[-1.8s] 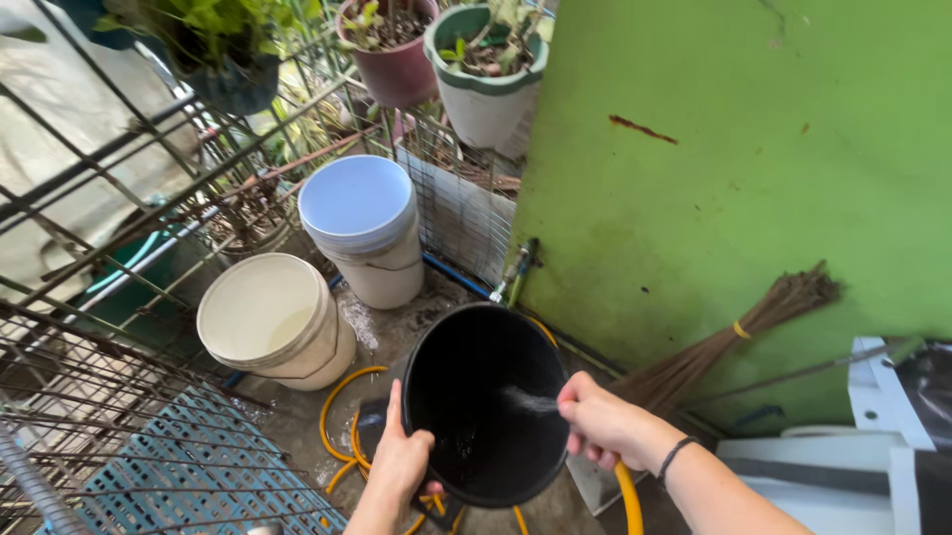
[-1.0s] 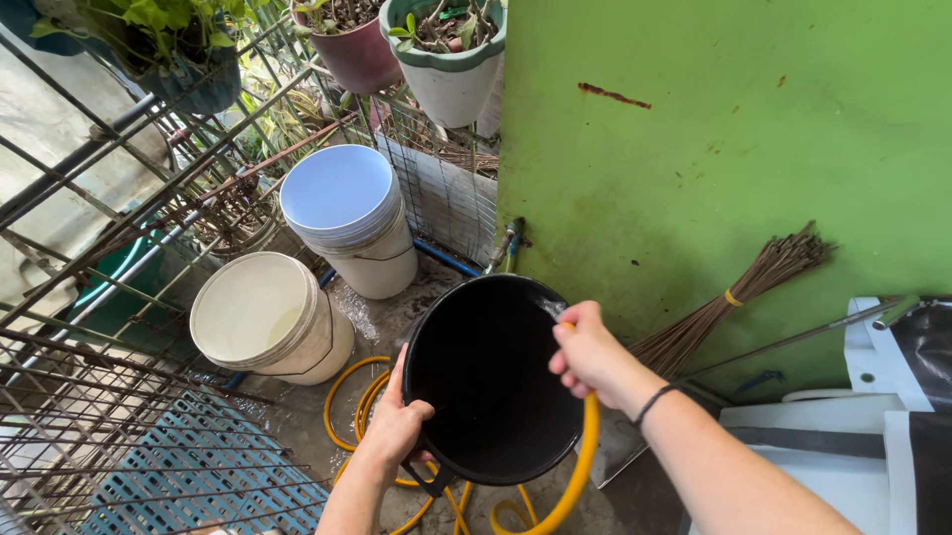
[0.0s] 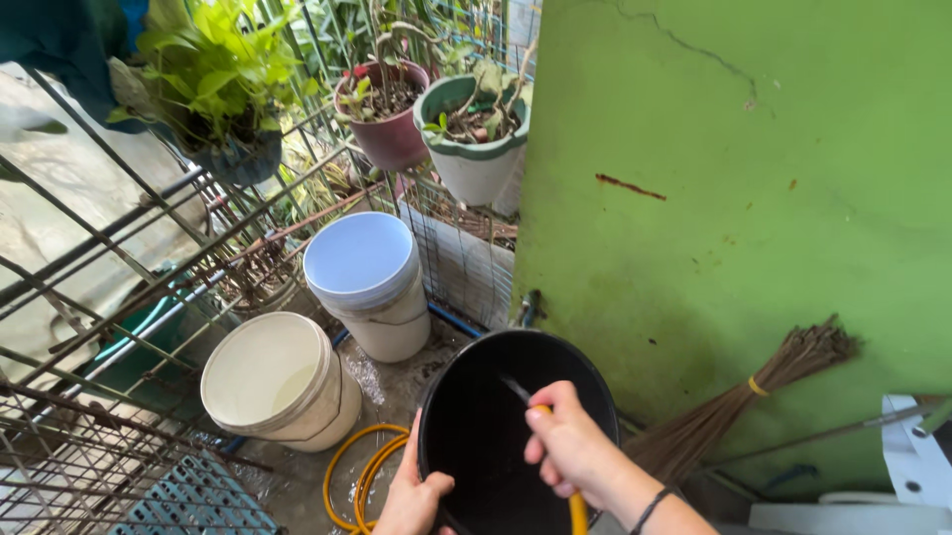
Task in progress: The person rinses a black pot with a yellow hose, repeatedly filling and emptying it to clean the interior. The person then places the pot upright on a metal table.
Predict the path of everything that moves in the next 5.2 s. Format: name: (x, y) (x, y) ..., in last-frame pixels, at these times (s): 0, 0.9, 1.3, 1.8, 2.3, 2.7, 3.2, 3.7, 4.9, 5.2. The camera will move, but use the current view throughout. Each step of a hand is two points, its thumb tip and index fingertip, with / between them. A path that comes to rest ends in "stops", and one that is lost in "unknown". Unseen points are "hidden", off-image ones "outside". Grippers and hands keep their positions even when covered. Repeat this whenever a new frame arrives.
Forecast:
black plastic bin: (513, 431) (479, 387) (483, 386) (488, 403) (486, 409) (509, 365) (473, 338) (463, 330) (455, 407) (470, 424)
yellow hose: (577, 508) (498, 447) (506, 402) (576, 483) (553, 497) (554, 494) (593, 461) (635, 460) (640, 482) (628, 503)
left hand: (447, 480)/(420, 405) (458, 418)/(407, 395) (455, 388)/(412, 388) (503, 398)/(491, 368) (465, 323)/(436, 328) (394, 321)/(387, 330) (319, 374)/(354, 364) (291, 381)/(331, 370) (437, 399)/(461, 372) (456, 414)/(460, 420)
right hand: (535, 411)/(533, 408) (504, 475)/(491, 427) (520, 415)/(510, 392) (509, 394)/(508, 361) (496, 415)/(486, 385) (504, 405)/(509, 396) (556, 364)/(558, 357) (598, 352)/(602, 349) (553, 382)/(553, 385) (528, 429)/(534, 419)

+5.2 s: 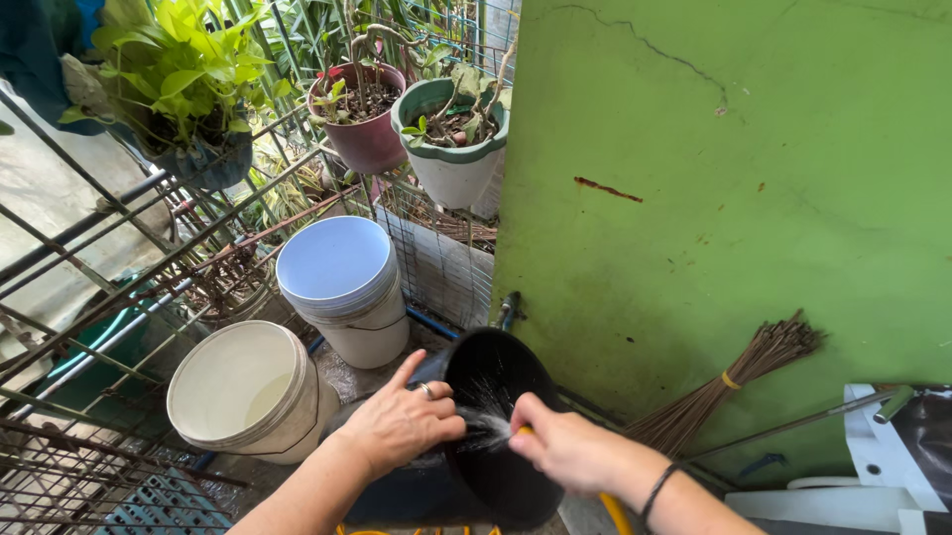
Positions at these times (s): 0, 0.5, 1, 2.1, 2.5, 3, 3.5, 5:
black plastic bin: (454, 438) (478, 442) (507, 418) (510, 420) (517, 431) (540, 447) (559, 503) (527, 447)
yellow hose: (614, 511) outside outside outside outside outside outside outside
left hand: (439, 429)/(443, 435) (423, 416)/(445, 411) (424, 435)/(432, 382) (406, 495)/(362, 395) (414, 505)/(371, 403) (454, 526)/(402, 430) outside/(435, 463) (449, 493)/(419, 412)
right hand: (512, 441)/(518, 431) (469, 506)/(473, 463) outside/(464, 506) (478, 417)/(474, 398) (493, 454)/(500, 431) (539, 469)/(541, 461) (580, 449)/(582, 441) (508, 447)/(514, 439)

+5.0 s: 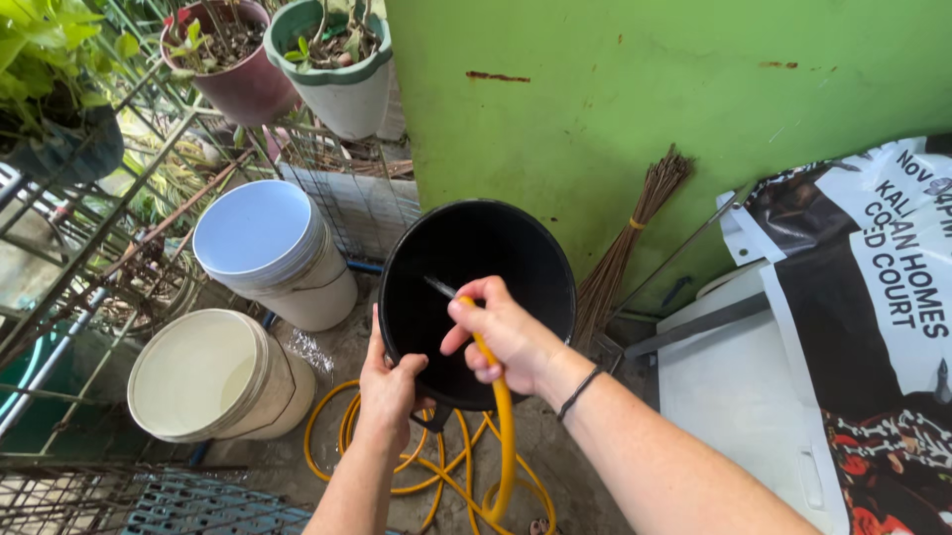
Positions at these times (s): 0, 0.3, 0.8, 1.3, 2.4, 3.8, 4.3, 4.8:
black plastic bin: (478, 306) (478, 305) (483, 314) (481, 322) (473, 317) (514, 341) (506, 333) (510, 333)
yellow hose: (506, 424) (541, 392) (510, 427) (570, 375) (509, 392) (539, 429) (592, 494) (604, 520)
left hand: (421, 361)/(375, 308) (421, 353)/(376, 303) (425, 354)/(385, 304) (419, 355)/(377, 303) (416, 351)/(377, 300) (455, 399)/(413, 346) (457, 396)/(405, 338) (468, 358)/(437, 315)
right hand: (457, 303)/(462, 299) (518, 283)/(521, 282) (457, 356)/(458, 350) (548, 284)/(554, 283) (466, 298)/(475, 286) (502, 320)/(507, 315) (493, 406)/(482, 402) (543, 407)/(537, 402)

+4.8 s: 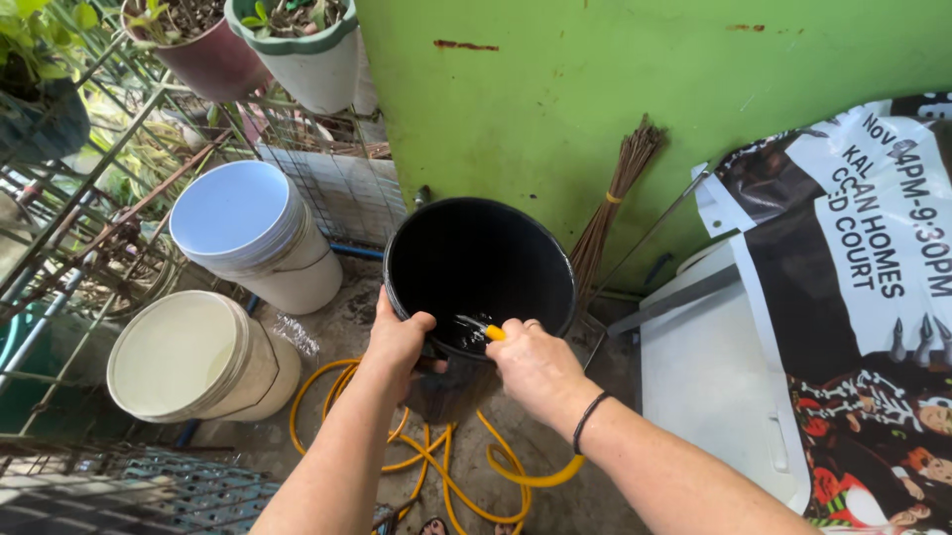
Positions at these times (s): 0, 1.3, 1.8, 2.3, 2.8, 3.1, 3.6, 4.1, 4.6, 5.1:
black plastic bin: (476, 297) (461, 322) (465, 312) (451, 311) (466, 305) (453, 296) (461, 292) (486, 312) (492, 299) (493, 281)
yellow hose: (562, 474) (586, 415) (539, 437) (587, 407) (521, 409) (583, 383) (624, 443) (606, 407) (576, 371) (662, 384)
left hand: (433, 322)/(403, 281) (428, 282)/(418, 266) (419, 259)/(398, 246) (376, 275)/(367, 284) (385, 272)/(375, 277) (362, 281)/(347, 304) (373, 290)/(364, 310) (506, 375)/(485, 315) (502, 275)/(472, 274) (357, 267)/(361, 282)
right hand: (506, 368)/(500, 363) (534, 312)/(533, 301) (459, 375)/(459, 366) (522, 322)/(522, 323) (442, 319)/(440, 315) (510, 284)/(513, 282) (549, 366)/(502, 343) (539, 311)/(523, 309) (528, 261)/(518, 214) (637, 272)/(661, 260)

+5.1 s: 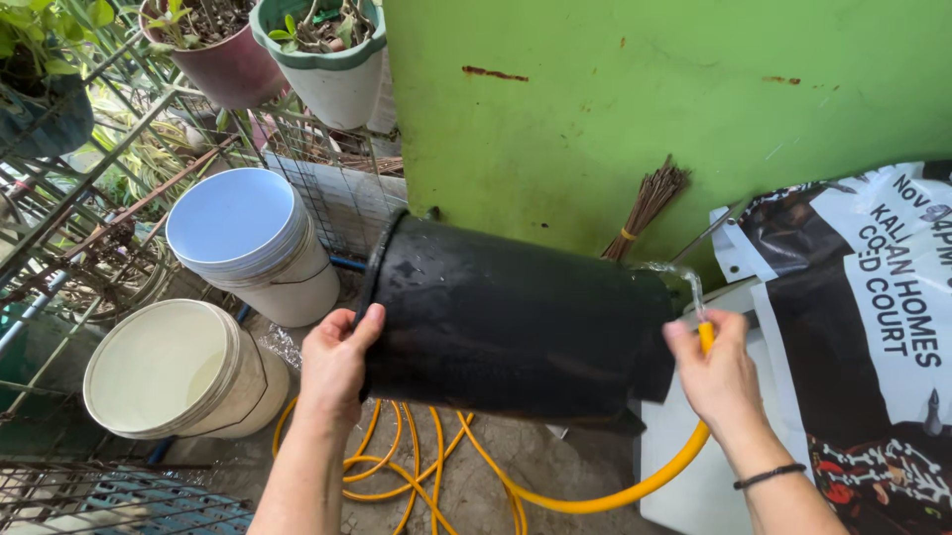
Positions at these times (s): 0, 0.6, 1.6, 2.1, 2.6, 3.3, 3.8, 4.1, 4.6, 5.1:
black plastic bin: (518, 327) (528, 249) (452, 335) (441, 335) (431, 307) (424, 309) (445, 321) (457, 325) (457, 323) (448, 319)
yellow hose: (690, 449) (603, 406) (555, 445) (584, 428) (582, 432) (562, 447) (530, 430) (569, 421) (594, 413) (580, 432)
left hand: (379, 304)/(381, 319) (440, 256)/(407, 252) (414, 367)/(368, 343) (403, 372)/(363, 350) (405, 359)/(350, 329) (404, 362)/(351, 325) (416, 367)/(368, 332) (419, 377)/(375, 337) (418, 377)/(374, 336) (417, 372)/(367, 334)
right hand: (667, 327)/(692, 315) (548, 289)/(564, 266) (501, 371)/(505, 366) (532, 340)/(538, 341) (530, 346)/(535, 347) (494, 384)/(499, 385) (465, 348)/(473, 345) (508, 338)/(513, 339) (545, 327)/(548, 328) (504, 364)/(510, 364)

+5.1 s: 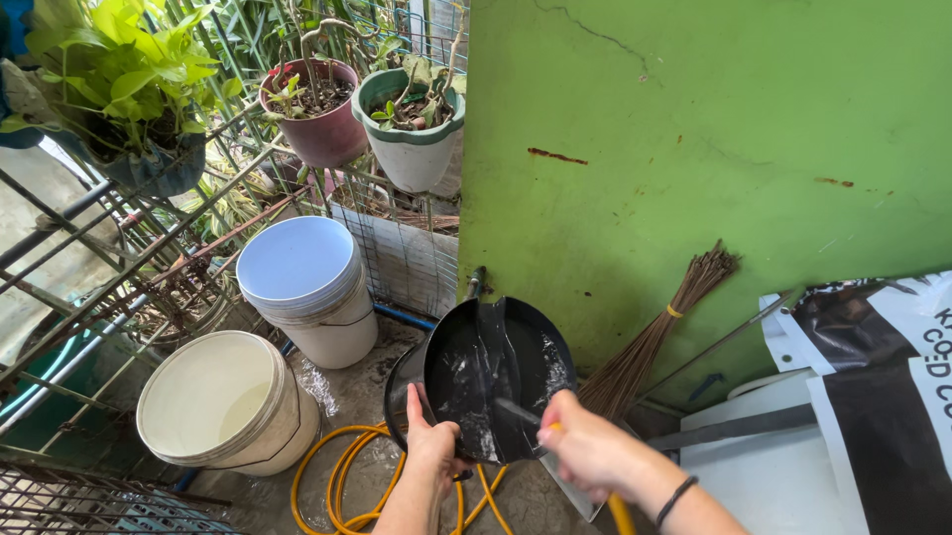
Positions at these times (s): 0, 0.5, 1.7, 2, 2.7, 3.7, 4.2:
black plastic bin: (488, 382) (491, 384) (517, 364) (515, 371) (535, 369) (587, 374) (474, 399)
yellow hose: (620, 514) (623, 518) (628, 511) (696, 474) (756, 442) (686, 437) (629, 453)
left hand: (455, 432)/(408, 389) (460, 431)/(414, 384) (438, 450)/(453, 443) (425, 446)/(449, 441) (405, 441)/(414, 402) (493, 385)/(527, 307) (509, 326)/(479, 319)
right hand: (545, 433)/(550, 434) (543, 427)/(549, 427) (572, 403)/(582, 396) (635, 359)/(656, 340) (698, 343)/(710, 354) (614, 378)/(622, 362) (604, 372)/(592, 340)

